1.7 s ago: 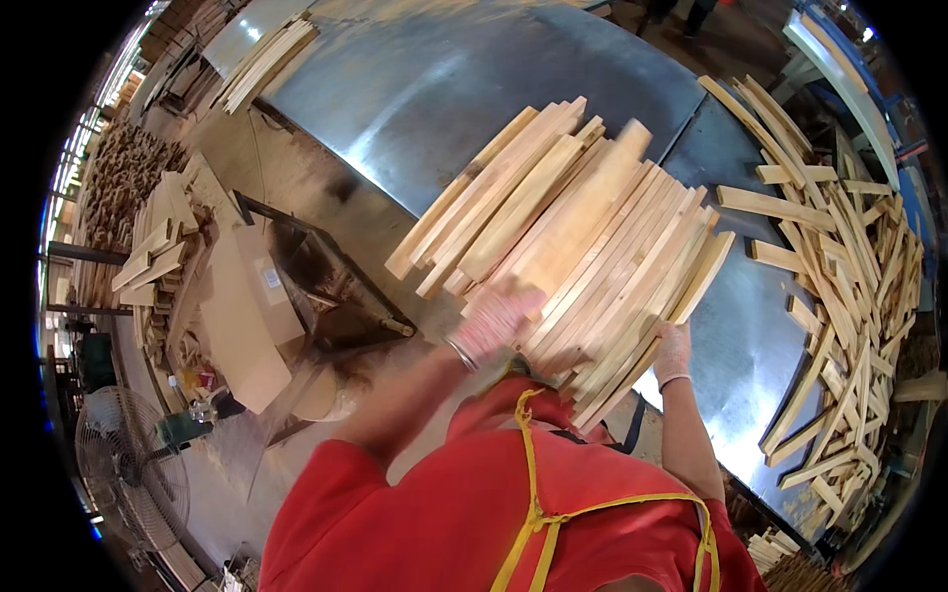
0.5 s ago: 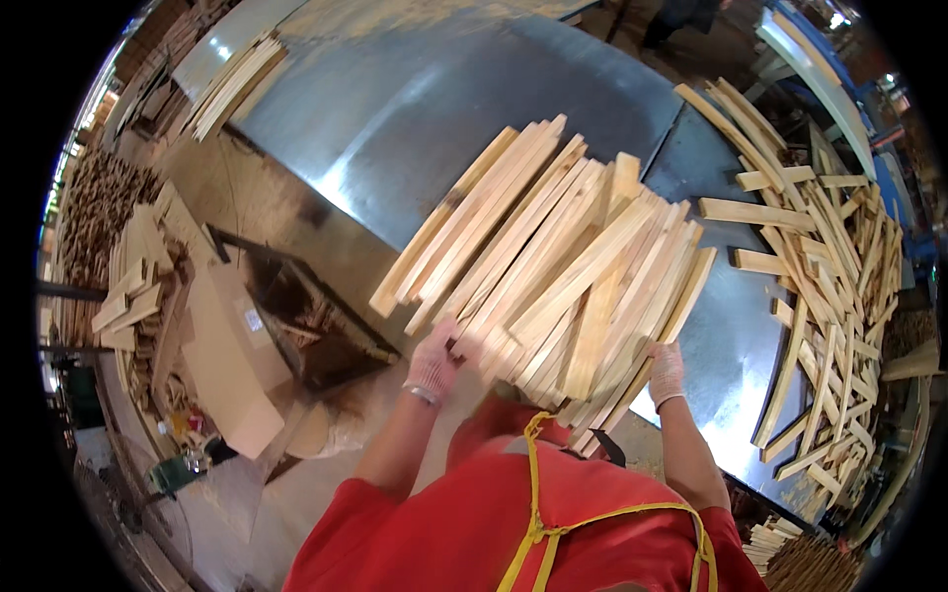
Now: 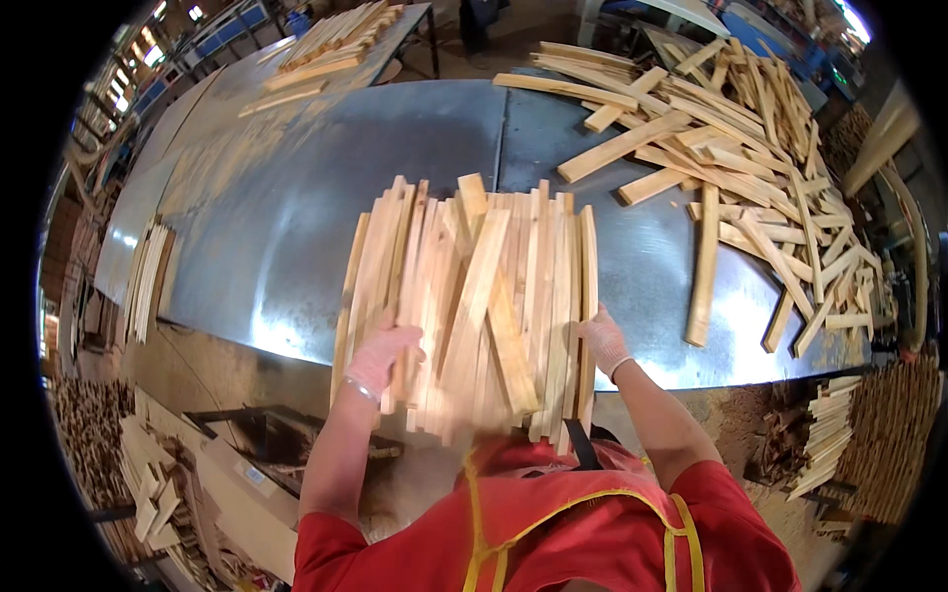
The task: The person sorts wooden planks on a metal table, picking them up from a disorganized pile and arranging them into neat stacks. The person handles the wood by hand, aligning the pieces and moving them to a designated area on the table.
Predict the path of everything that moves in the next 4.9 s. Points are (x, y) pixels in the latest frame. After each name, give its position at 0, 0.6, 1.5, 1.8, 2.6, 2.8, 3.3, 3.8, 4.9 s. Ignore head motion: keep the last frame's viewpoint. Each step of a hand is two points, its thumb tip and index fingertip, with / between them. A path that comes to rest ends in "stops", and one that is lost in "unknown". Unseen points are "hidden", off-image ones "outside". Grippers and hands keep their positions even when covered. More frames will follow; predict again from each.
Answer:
small bunch of wooden slats: (587, 318) (677, 329) (798, 411) (801, 472) (833, 418) (838, 428) (846, 438) (846, 399) (843, 404)
flat knotted wooden plank: hidden (633, 327) (727, 314) (731, 310) (797, 299) stops
left hand: (415, 323)/(416, 314) (660, 384)/(646, 337) (685, 281)/(708, 272) (724, 277)/(738, 278) (814, 435)/(811, 401) (816, 447)/(818, 423) (825, 409)/(829, 398) (823, 409)/(829, 385) (820, 399)/(816, 376)
right hand: (581, 326)/(589, 303) (658, 332)/(652, 305) (788, 404)/(793, 394) (789, 469)/(795, 465) (822, 413)/(814, 411) (817, 422)/(813, 419) (840, 433)/(833, 443) (831, 393)/(830, 413) (828, 410)/(832, 417)

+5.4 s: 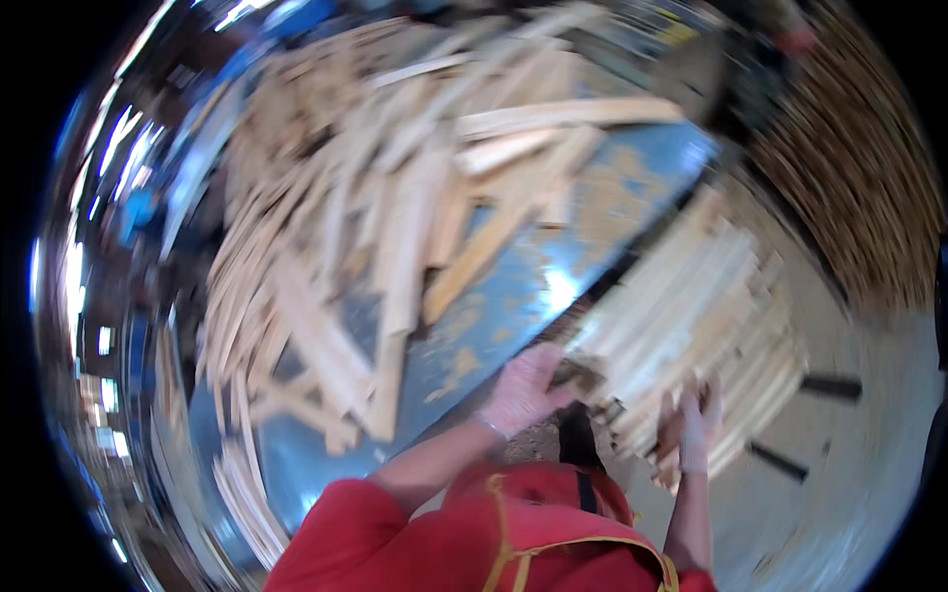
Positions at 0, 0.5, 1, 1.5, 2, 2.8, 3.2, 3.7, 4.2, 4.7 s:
flat knotted wooden plank: (312, 388) (312, 388) (312, 388) (312, 388) (251, 455) (256, 462) (258, 485) hidden hidden hidden
long pale wooden plank: (331, 312) (331, 312) (329, 341) (329, 361) (302, 413) (278, 447) (275, 481) (302, 421) (290, 455) (268, 500)
light wooden plank: hidden hidden hidden hidden hidden hidden hidden (327, 325) (322, 365) (290, 458)
left hand: (570, 391)/(561, 357) (386, 508)/(366, 484) (355, 512)/(345, 495) (306, 422)/(302, 421) (288, 470)/(283, 465) (293, 495)/(298, 488) (301, 500)/(286, 491) (326, 474)/(298, 453) (311, 491)/(303, 473) (309, 506)/(289, 493)
right hand: (688, 395)/(712, 375) (399, 439)/(388, 403) (379, 395)/(386, 361) (349, 384)/(359, 360) (325, 440)/(332, 429) (303, 473)/(312, 464) (296, 505)/(300, 491) (310, 458)/(311, 439) (359, 391)/(365, 371) (322, 481)/(329, 462)

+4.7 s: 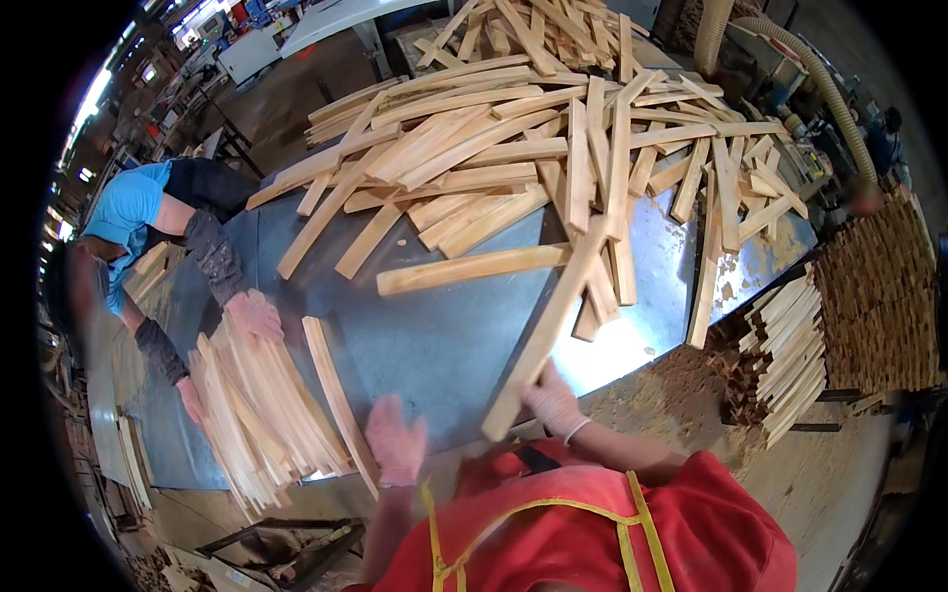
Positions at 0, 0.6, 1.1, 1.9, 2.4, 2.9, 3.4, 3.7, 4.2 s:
long pale wooden plank: (338, 403) (338, 403) (332, 407) (316, 406) hidden hidden hidden hidden hidden
light wooden plank: (548, 326) (427, 347) (339, 409) (310, 404) hidden hidden hidden hidden hidden
light wooden plank: hidden (587, 188) (539, 268) (335, 401) hidden hidden hidden hidden hidden
row of edge-stacked wooden planks: hidden hidden hidden hidden (302, 376) (301, 378) (306, 378) (293, 401) (294, 396)
tan wooden plank: hidden hidden hidden hidden hidden hidden (523, 206) (448, 293) (323, 385)
left hand: (419, 424)/(389, 398) (422, 432)/(394, 406) (368, 441)/(336, 430) (354, 442)/(322, 426) (333, 441)/(308, 429) (328, 446)/(313, 438) (338, 438)/(307, 425) (329, 430)/(297, 409) (345, 430)/(310, 410)
right hand: (526, 379)/(532, 357) (583, 224)/(608, 198) (522, 340)/(534, 302) (377, 485)/(381, 465) (392, 154)/(403, 137) (403, 176)/(423, 164) (559, 263)/(557, 232) (468, 346)/(466, 320) (356, 366)/(354, 348)

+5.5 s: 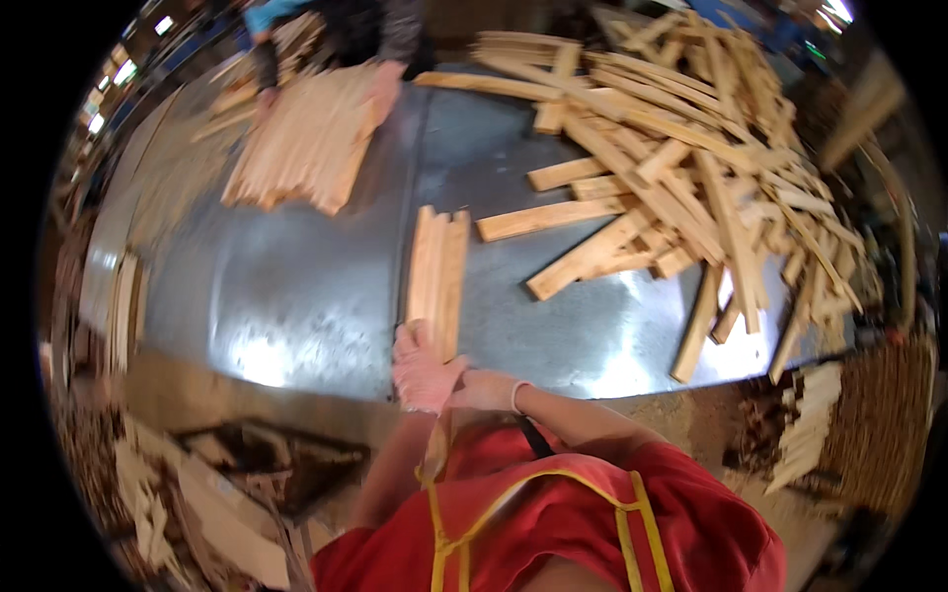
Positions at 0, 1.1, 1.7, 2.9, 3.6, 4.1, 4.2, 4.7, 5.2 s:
row of edge-stacked wooden planks: (436, 318) (353, 319) (360, 330) stops
pair of wooden planks: (733, 237) (721, 219) (494, 267) hidden hidden hidden hidden hidden hidden
handful of wooden planks: hidden (527, 87) (527, 87) (529, 81) (528, 81) (545, 86) (556, 98) (451, 305) (400, 320)
left hand: (452, 360)/(417, 323) (368, 355)/(338, 318) (518, 318)/(485, 291) (472, 291)/(447, 267) (483, 289)/(453, 272) (481, 288)/(457, 268) (483, 285)/(461, 263) (462, 338)/(429, 299) (467, 321)/(438, 284)
right hand: (447, 396)/(451, 379) (725, 281)/(736, 247) (509, 392)/(510, 346) (566, 98)/(573, 73) (567, 107)/(567, 90) (567, 125)/(567, 97) (566, 135)/(575, 104) (481, 414)/(467, 376) (690, 231)/(694, 219)

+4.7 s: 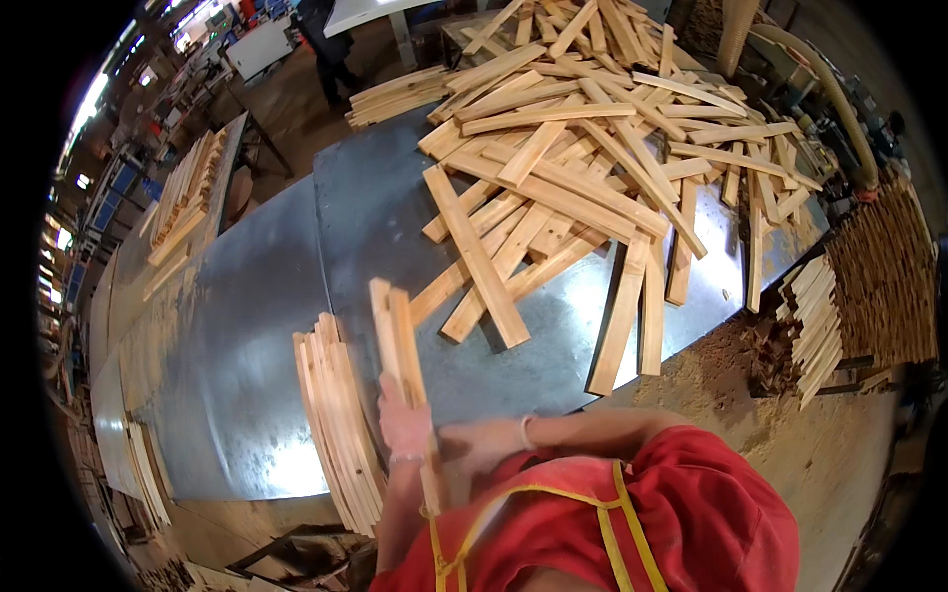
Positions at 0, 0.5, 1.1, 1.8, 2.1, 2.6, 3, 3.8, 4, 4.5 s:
row of edge-stacked wooden planks: (338, 422) (338, 422) (338, 422) (354, 422) (356, 404) (356, 404) (356, 404) (382, 419) stops
handful of wooden planks: (404, 377) (363, 408) hidden hidden hidden hidden hidden hidden hidden hidden
broad tan wooden plank: (476, 255) (476, 255) (438, 255) (372, 393) hidden hidden hidden hidden hidden hidden
pair of wooden planks: (548, 192) (541, 198) (576, 227) (393, 394) hidden hidden hidden hidden hidden hidden
long yellowish wooden plank: hidden hidden (648, 187) (648, 187) (656, 180) (660, 215) (624, 271) (429, 380) hidden hidden
long knotted wooden plank: (467, 269) (467, 269) (467, 269) (467, 269) (467, 269) (467, 269) (502, 244) (417, 389) hidden hidden
light wooden plank: (621, 314) (621, 314) (621, 314) (621, 314) (621, 314) (621, 314) (621, 314) (621, 314) (652, 302) (567, 303)
left hand: (425, 404)/(383, 379) (423, 386)/(385, 363) (446, 369)/(418, 322) (420, 443)/(384, 424) (465, 374)/(438, 340) (519, 257)/(517, 226) (440, 324)/(424, 289) (466, 451)/(421, 432) (463, 446)/(418, 431) (593, 367)/(570, 333)
right hand: (463, 467)/(440, 436) (610, 211)/(612, 195) (591, 265)/(581, 227) (443, 456)/(435, 441) (632, 209)/(643, 189) (679, 271)/(686, 246) (619, 302)/(621, 294) (506, 359)/(503, 326) (634, 297)/(654, 261) (631, 202)/(643, 186)

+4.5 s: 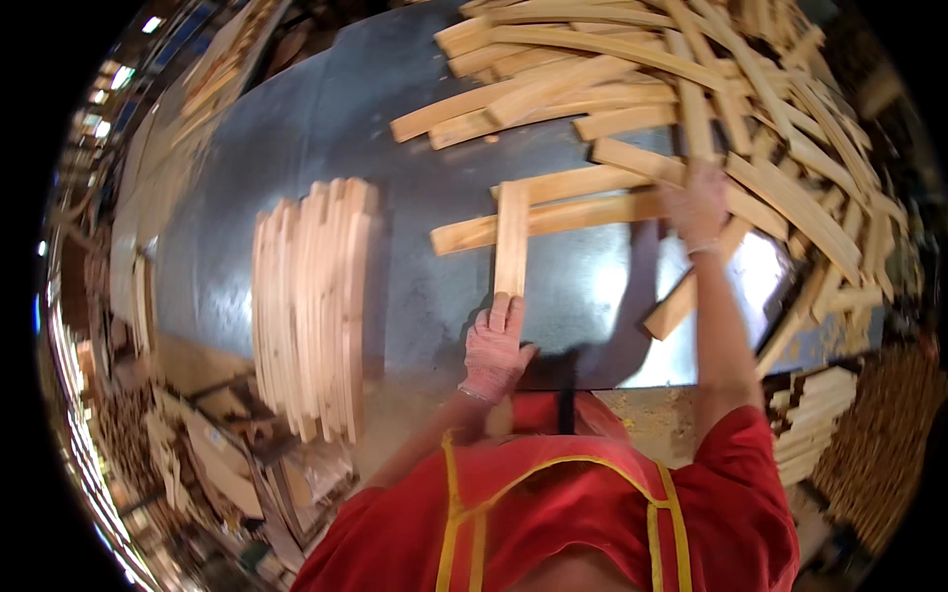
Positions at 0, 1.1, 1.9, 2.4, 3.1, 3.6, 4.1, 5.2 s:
row of edge-stacked wooden planks: (311, 303) (333, 319) (335, 316) (328, 310) (331, 313) (330, 312) (370, 294) (364, 309)
golden wooden plank: hidden (384, 330) (334, 335) (362, 304) (380, 320) hidden hidden hidden
orange-toned wooden plank: hidden (264, 312) (277, 307) (246, 307) (266, 318) (257, 330) stops
left hand: (527, 348)/(517, 301) (320, 399)/(338, 395) (273, 393)/(288, 394) (261, 386)/(269, 386) (275, 359)/(269, 344) (331, 339)/(316, 339) (347, 300)/(325, 293) (314, 370)/(310, 343)
right hand: (666, 183)/(691, 170) (397, 335)/(404, 308) (317, 346)/(327, 312) (336, 329)/(355, 292) (392, 313)/(412, 270) (377, 313)/(401, 284) (363, 287)/(403, 264) (385, 315)/(400, 289)

